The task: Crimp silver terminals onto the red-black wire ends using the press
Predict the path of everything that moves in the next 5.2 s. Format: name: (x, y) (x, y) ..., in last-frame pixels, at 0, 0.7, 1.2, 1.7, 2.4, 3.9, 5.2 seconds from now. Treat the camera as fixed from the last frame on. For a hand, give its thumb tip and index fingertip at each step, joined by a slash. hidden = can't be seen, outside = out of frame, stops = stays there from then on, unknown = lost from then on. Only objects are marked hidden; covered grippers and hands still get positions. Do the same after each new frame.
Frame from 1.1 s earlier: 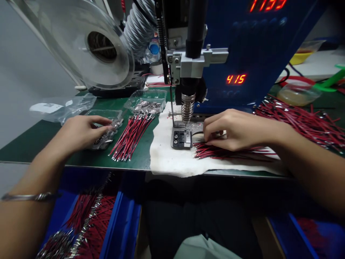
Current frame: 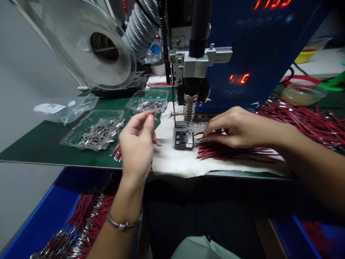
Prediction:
red-black wire: (211, 141) (209, 139) (209, 138) (216, 137) (211, 133) stops
small silver terminal: (154, 114) (174, 127) (174, 127) (175, 127) (179, 127) (186, 129) (186, 130)
left hand: (154, 116)/(154, 111) (174, 126)/(174, 124) (176, 128)/(176, 125) (175, 128)/(175, 125) (180, 128)/(179, 126) (184, 128)/(182, 128) (185, 129)/(183, 129)
right hand: (210, 138)/(206, 141) (209, 143)/(201, 146) (208, 149)/(199, 149) (212, 138)/(201, 138) (199, 139)/(204, 132) (197, 132)/(196, 132) (196, 132)/(196, 133)

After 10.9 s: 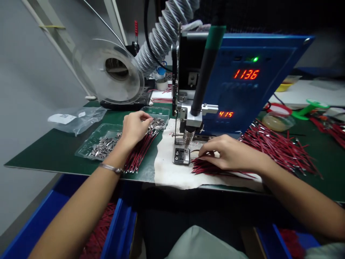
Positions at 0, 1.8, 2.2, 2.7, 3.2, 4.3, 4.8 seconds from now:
red-black wire: (208, 157) (263, 143) hidden hidden hidden hidden hidden
red-black wire: hidden hidden hidden (212, 161) (208, 150) (206, 154) (206, 152)
small silver terminal: hidden hidden (140, 133) (177, 138) (183, 146) (185, 149) (186, 149)
right hand: (204, 158)/(200, 160) (258, 141)/(255, 138) (210, 162)/(204, 159) (202, 158)/(198, 161) (196, 149)/(194, 150) (195, 153)/(192, 153) (194, 152)/(195, 153)

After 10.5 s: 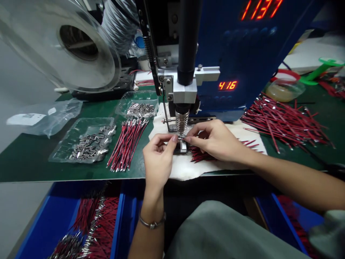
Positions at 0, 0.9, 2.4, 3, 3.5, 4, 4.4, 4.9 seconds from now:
left hand: (178, 137)/(176, 138) (178, 138)/(176, 140) (171, 135)/(172, 140) (163, 133)/(167, 148) stops

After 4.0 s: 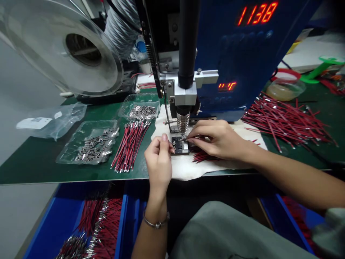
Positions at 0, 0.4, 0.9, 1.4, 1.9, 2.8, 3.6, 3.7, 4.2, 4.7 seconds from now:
red-black wire: (205, 139) (205, 139) (205, 139) (205, 138) (204, 138) (207, 147) (211, 148) (211, 148) (207, 138) (206, 137)
small silver terminal: (183, 140) (183, 139) (183, 140) (183, 139) (182, 139) (184, 152) (189, 147) (189, 147) (184, 137) (184, 136)
right hand: (192, 140)/(188, 141) (193, 140)/(189, 141) (193, 140)/(189, 140) (192, 140)/(189, 141) (193, 140)/(189, 141) (201, 149)/(195, 154) (200, 148)/(196, 148) (201, 148)/(196, 148) (196, 138)/(193, 140) (195, 138)/(192, 138)

